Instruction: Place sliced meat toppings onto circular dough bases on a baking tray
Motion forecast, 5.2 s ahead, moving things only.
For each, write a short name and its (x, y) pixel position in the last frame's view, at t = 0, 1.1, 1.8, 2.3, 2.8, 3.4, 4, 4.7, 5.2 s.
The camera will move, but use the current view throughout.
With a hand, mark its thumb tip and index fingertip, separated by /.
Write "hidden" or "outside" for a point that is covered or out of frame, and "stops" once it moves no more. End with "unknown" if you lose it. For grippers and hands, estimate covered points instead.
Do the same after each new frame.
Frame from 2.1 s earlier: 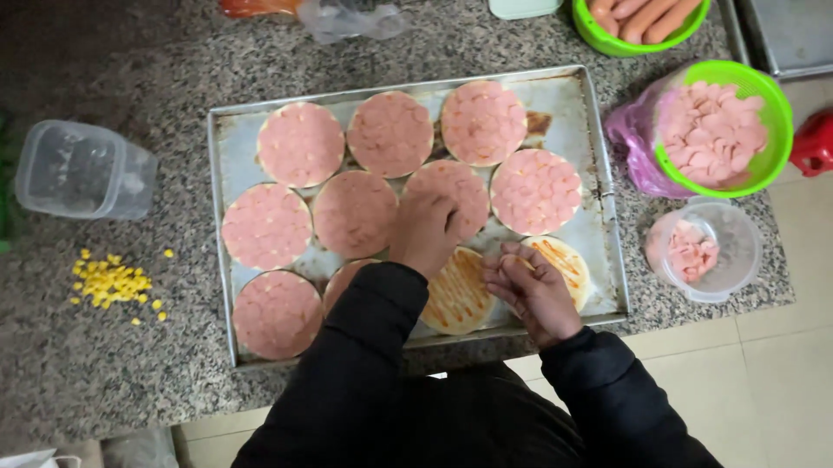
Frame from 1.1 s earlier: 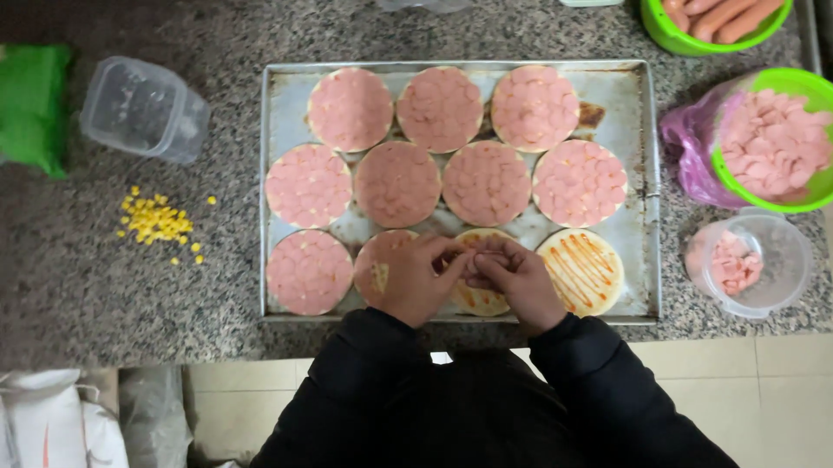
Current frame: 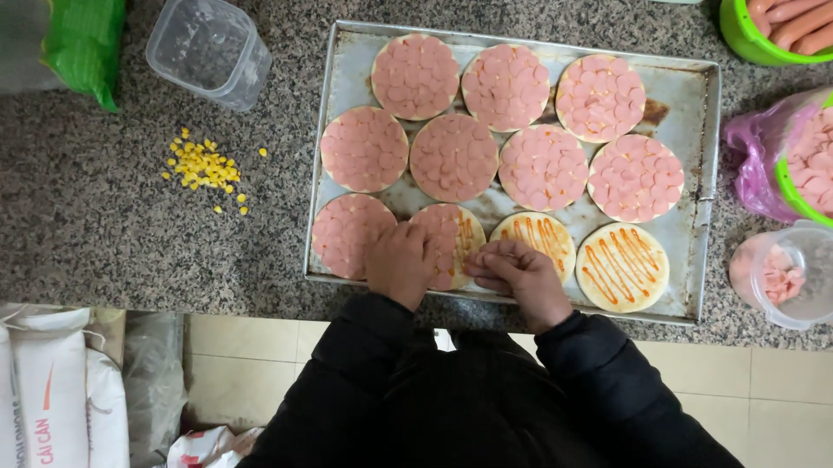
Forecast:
handful of pink sausage slices: hidden hidden hidden hidden (810, 168) (807, 172) (521, 255) (482, 274) (470, 274)
left hand: (435, 239)/(421, 243) (438, 245)/(425, 256) (500, 240)/(491, 244) (634, 235)/(628, 234) (660, 233)/(647, 233) (647, 242)/(638, 237) (536, 244)/(525, 235) (429, 262)/(419, 274) (433, 256)/(419, 271)
right hand: (485, 258)/(480, 249) (482, 254)/(471, 253) (653, 231)/(644, 230) (819, 178)/(818, 158) (802, 157)/(807, 141) (830, 167)/(810, 154) (526, 255)/(514, 247) (486, 265)/(480, 254) (477, 267)/(473, 253)

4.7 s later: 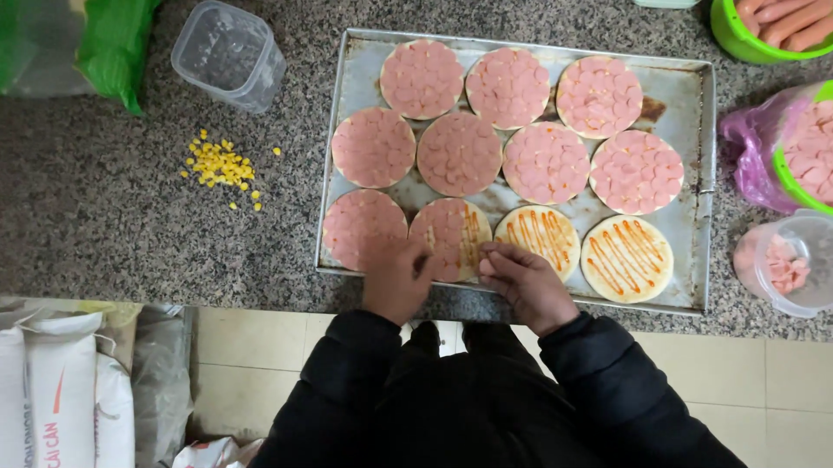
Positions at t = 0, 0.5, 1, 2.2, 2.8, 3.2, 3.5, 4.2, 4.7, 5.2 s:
handful of pink sausage slices: (488, 266) (476, 265) (470, 259) (467, 259) (476, 261) (470, 259) (463, 262) (468, 260) stops
left hand: (436, 252)/(426, 265) (440, 247)/(426, 262) (420, 220)/(416, 238) (455, 238)/(451, 239) (432, 229)/(421, 240) (447, 232)/(441, 238) (463, 251)/(460, 246) (459, 241)/(455, 241) (418, 235)/(409, 243) (427, 243)/(419, 252)
right hand: (492, 257)/(485, 248) (483, 258)/(479, 246) (471, 252)/(469, 241) (466, 249)/(461, 242) (476, 250)/(472, 251) (471, 255)/(466, 249) (457, 263)/(455, 249) (475, 250)/(464, 246) (470, 262)/(462, 248) (478, 258)/(467, 244)

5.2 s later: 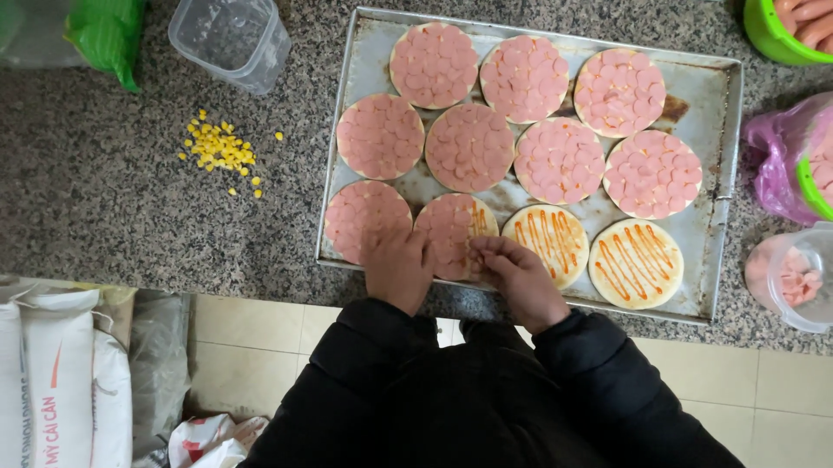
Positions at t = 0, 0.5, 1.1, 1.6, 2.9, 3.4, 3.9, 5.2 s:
handful of pink sausage slices: (476, 260) (500, 249) (522, 243) (532, 245) (514, 249) (509, 252) (516, 250) (515, 247)
left hand: (432, 240)/(423, 249) (492, 251)/(490, 241) (486, 226)/(477, 229) (490, 212)/(476, 214) (524, 239)/(523, 227) (509, 256)/(503, 246) (492, 219)/(478, 224) (512, 244)/(500, 243)
right hand: (483, 258)/(472, 242) (504, 237)/(489, 239) (524, 234)/(517, 246) (534, 235)/(529, 242) (517, 249)/(511, 243) (511, 250)/(502, 237) (518, 247)/(512, 238) (529, 240)/(519, 244)

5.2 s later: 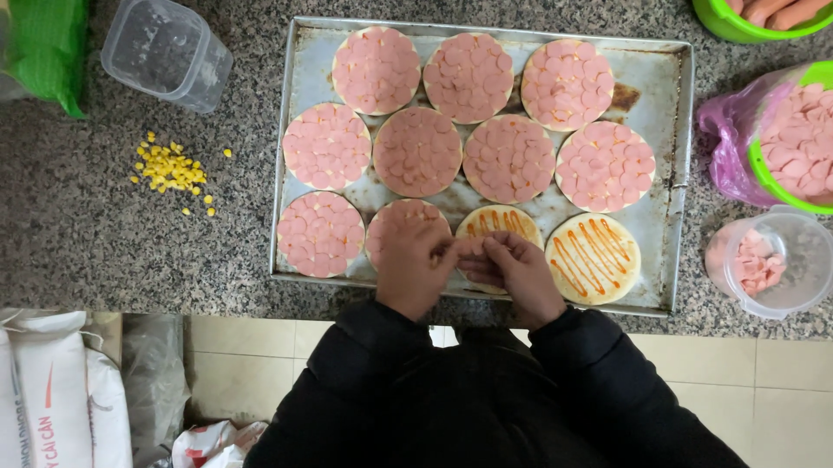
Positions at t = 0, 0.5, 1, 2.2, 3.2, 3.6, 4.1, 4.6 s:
left hand: (462, 247)/(450, 247) (449, 232)/(439, 240) (449, 234)/(431, 235) (443, 252)/(429, 252) (438, 274)/(442, 260) (452, 259)/(457, 247) (559, 250)/(561, 242) (612, 249)/(605, 240)
right hand: (485, 240)/(477, 245) (490, 239)/(482, 242) (481, 247)/(478, 244) (479, 250)/(470, 249) (485, 250)/(475, 250) (526, 250)/(515, 251) (827, 184)/(828, 180) (749, 133)/(774, 106)

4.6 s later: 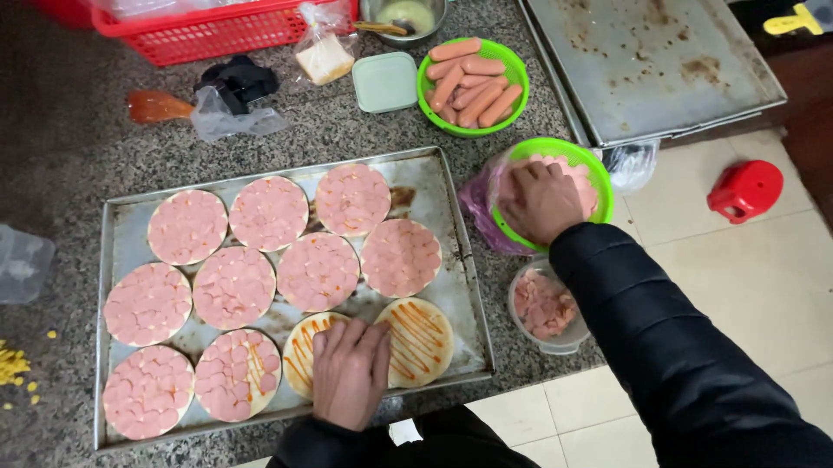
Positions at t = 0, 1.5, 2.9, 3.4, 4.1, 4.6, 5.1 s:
handful of pink sausage slices: hidden (342, 341) (313, 389) (310, 390) (298, 397) (320, 370) (305, 367)
left hand: (389, 337)/(388, 328) (302, 352)/(305, 342) (269, 400)/(261, 405) (255, 392)/(255, 397) (279, 390)/(271, 385) (268, 349)/(264, 343) (229, 350)/(234, 363)
right hand: (500, 201)/(512, 176) (343, 332)/(337, 326) (304, 378)/(308, 375) (302, 379)/(307, 378) (288, 400)/(288, 384) (314, 357)/(313, 356) (297, 365)/(304, 355)

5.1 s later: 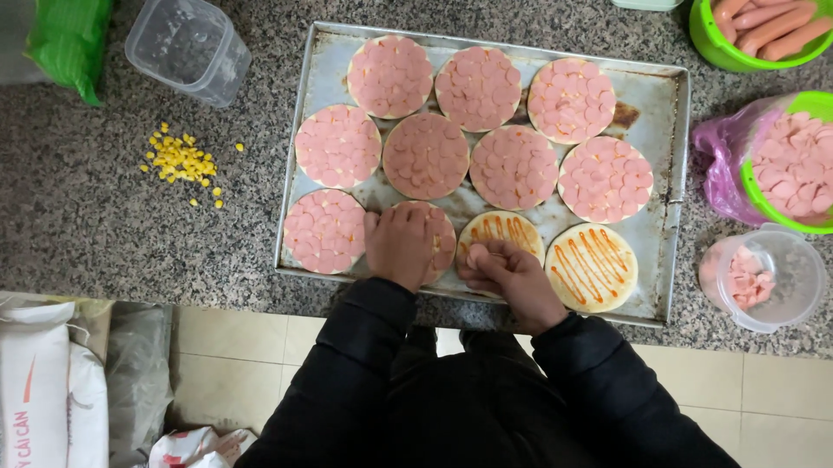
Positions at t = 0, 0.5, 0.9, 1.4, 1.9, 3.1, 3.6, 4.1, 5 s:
handful of pink sausage slices: (476, 257) (471, 261) (468, 262) (463, 265) (471, 262) (468, 263) (463, 266) (466, 268) (463, 275)
left hand: (432, 217)/(423, 231) (467, 255)/(463, 243) (468, 257)/(465, 254) (461, 251)/(461, 248) (420, 230)/(411, 231) (433, 237)/(419, 239) (453, 248)/(441, 253) (434, 247)/(417, 264) (415, 249)/(409, 249)
right hand: (476, 253)/(472, 247) (479, 255)/(470, 249) (473, 261)/(461, 246) (460, 262)/(456, 246) (471, 255)/(467, 251) (471, 258)/(467, 252) (464, 264)/(458, 253) (470, 259)/(467, 250) (468, 262)/(461, 260)

